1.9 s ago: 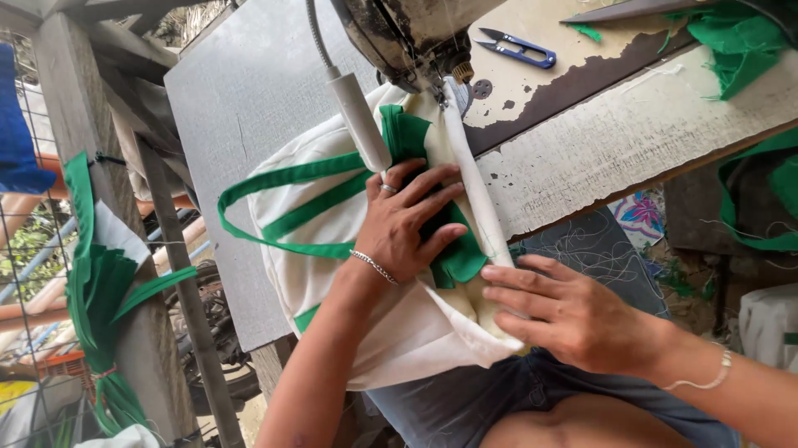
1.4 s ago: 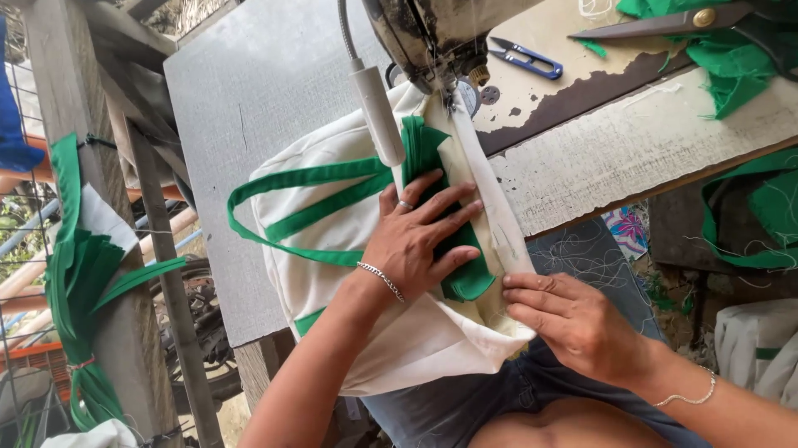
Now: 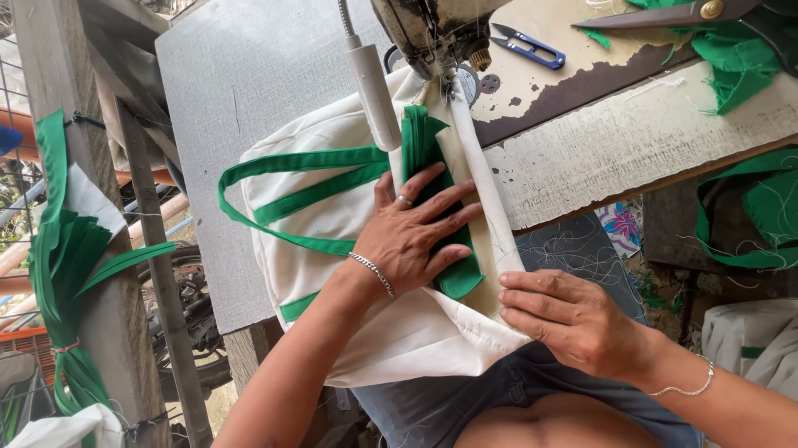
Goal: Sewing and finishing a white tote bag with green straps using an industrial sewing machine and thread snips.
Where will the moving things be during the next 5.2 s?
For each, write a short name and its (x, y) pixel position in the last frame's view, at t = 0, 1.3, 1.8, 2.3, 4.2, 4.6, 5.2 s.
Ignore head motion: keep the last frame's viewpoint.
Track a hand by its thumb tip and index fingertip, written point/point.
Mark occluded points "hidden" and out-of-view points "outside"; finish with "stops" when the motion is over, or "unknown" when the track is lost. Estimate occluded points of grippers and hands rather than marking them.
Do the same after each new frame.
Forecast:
white tote bag with green straps: (380, 236) (383, 219) (376, 221) (373, 219) (401, 214) (388, 213) (385, 209)
left hand: (469, 252)/(479, 206) (466, 238)/(475, 184) (461, 233)/(473, 178) (455, 238)/(468, 177) unknown
right hand: (526, 326)/(503, 315) (536, 296)/(502, 286) unknown

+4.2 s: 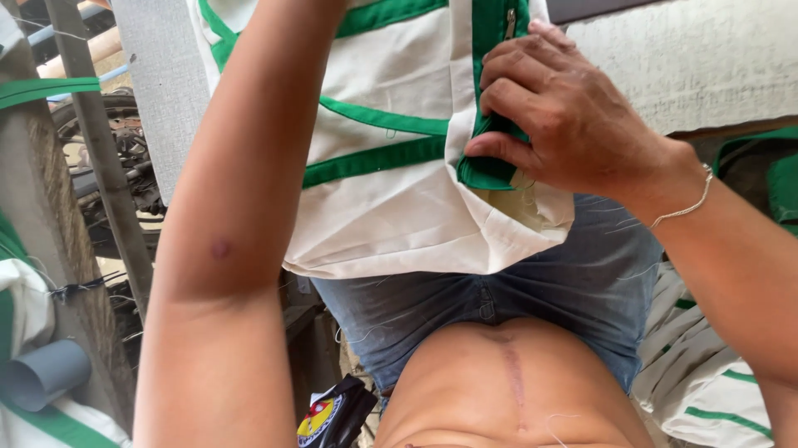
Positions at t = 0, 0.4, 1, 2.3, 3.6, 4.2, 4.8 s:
white tote bag with green straps: (399, 106) (383, 100) (377, 95) (356, 84) (361, 96) (355, 100) (368, 77)
right hand: (462, 156)/(494, 113) (503, 142)/(508, 75) (524, 49)/(528, 18) outside outside outside outside/(531, 15)

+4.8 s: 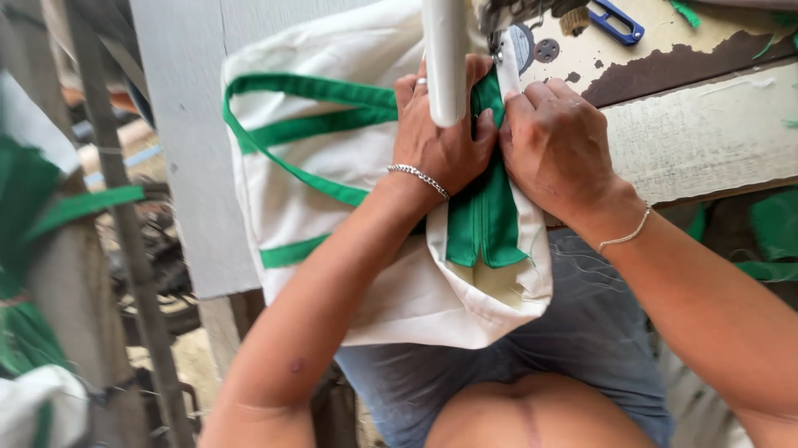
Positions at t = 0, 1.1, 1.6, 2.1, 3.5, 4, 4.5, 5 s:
left hand: (485, 120)/(487, 68) (516, 338)/(513, 258) (495, 336)/(484, 288) (488, 321)/(470, 286) (543, 335)/(531, 267) (513, 304)/(497, 233) (510, 317)/(503, 244) (512, 337)/(544, 250)
right hand: (502, 102)/(521, 125) outside unknown

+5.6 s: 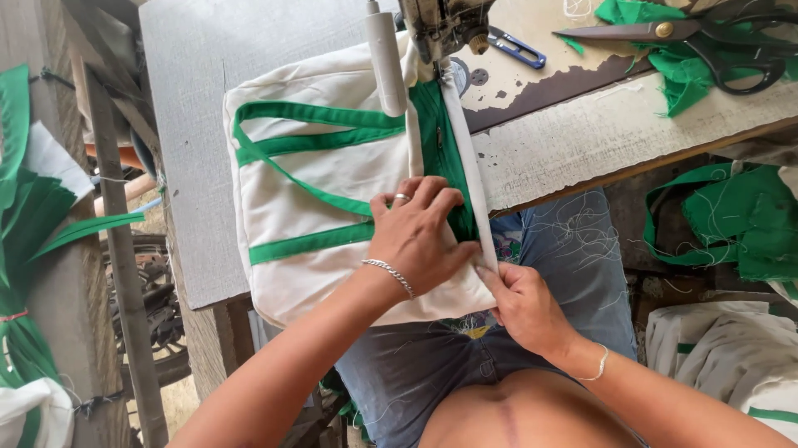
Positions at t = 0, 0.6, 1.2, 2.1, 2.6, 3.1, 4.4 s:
white tote bag with green straps: (359, 187) (354, 183) (360, 182) (365, 190) (395, 207) (395, 198) (350, 207)
left hand: (471, 253)/(455, 210) (431, 248)/(466, 239) (473, 326)/(469, 297) (482, 334)/(479, 261) (482, 318)/(490, 263) (493, 330)/(511, 268) (452, 329)/(458, 256)
right hand: (481, 270)/(488, 305) (470, 267)/(475, 304) (479, 290)/(493, 316) (496, 301)/(481, 296) (559, 300)/(528, 294) (556, 275)/(517, 271) (475, 310)/(456, 295)

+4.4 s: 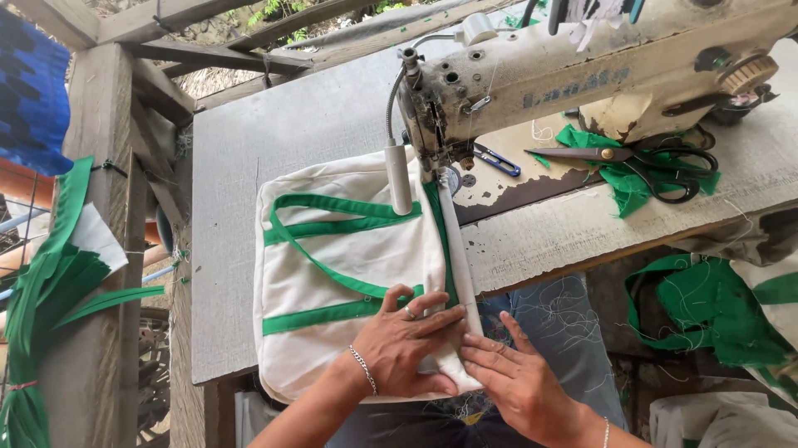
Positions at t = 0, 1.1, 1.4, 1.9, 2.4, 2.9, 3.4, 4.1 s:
white tote bag with green straps: (364, 276) (367, 270) (367, 267) (372, 265) (379, 264) (373, 247) (375, 243) (367, 224)
left hand: (455, 392)/(459, 323) (459, 338)/(464, 278) (464, 339)/(462, 287) (469, 333)/(465, 269) (477, 338)/(469, 279) (454, 320)/(462, 276) (455, 317)/(464, 277) (445, 308)/(457, 252)
right hand: (476, 376)/(458, 361) (484, 375)/(468, 362) (488, 372)/(471, 358) (493, 370)/(477, 358) (509, 366)/(485, 354) (490, 348)/(468, 338) (496, 331)/(474, 321) (481, 305)/(466, 289)

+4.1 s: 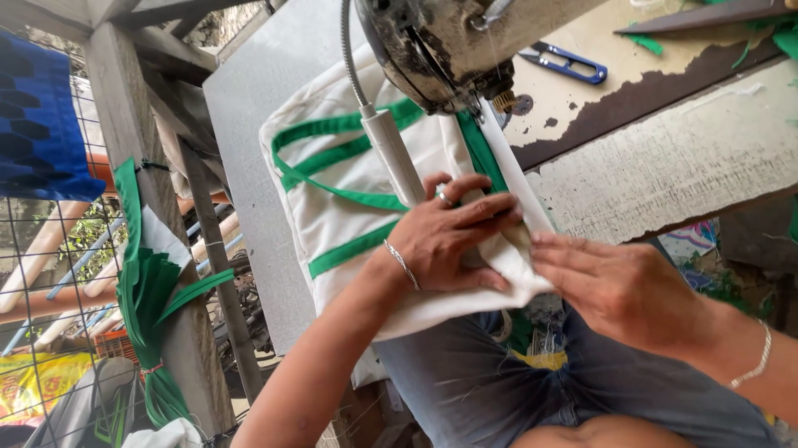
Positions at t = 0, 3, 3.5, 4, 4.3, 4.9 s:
left hand: (503, 291)/(515, 213) (500, 276)/(503, 203) (496, 279)/(507, 203) (498, 276)/(501, 202) (496, 280)/(508, 205) (502, 274)/(486, 250)

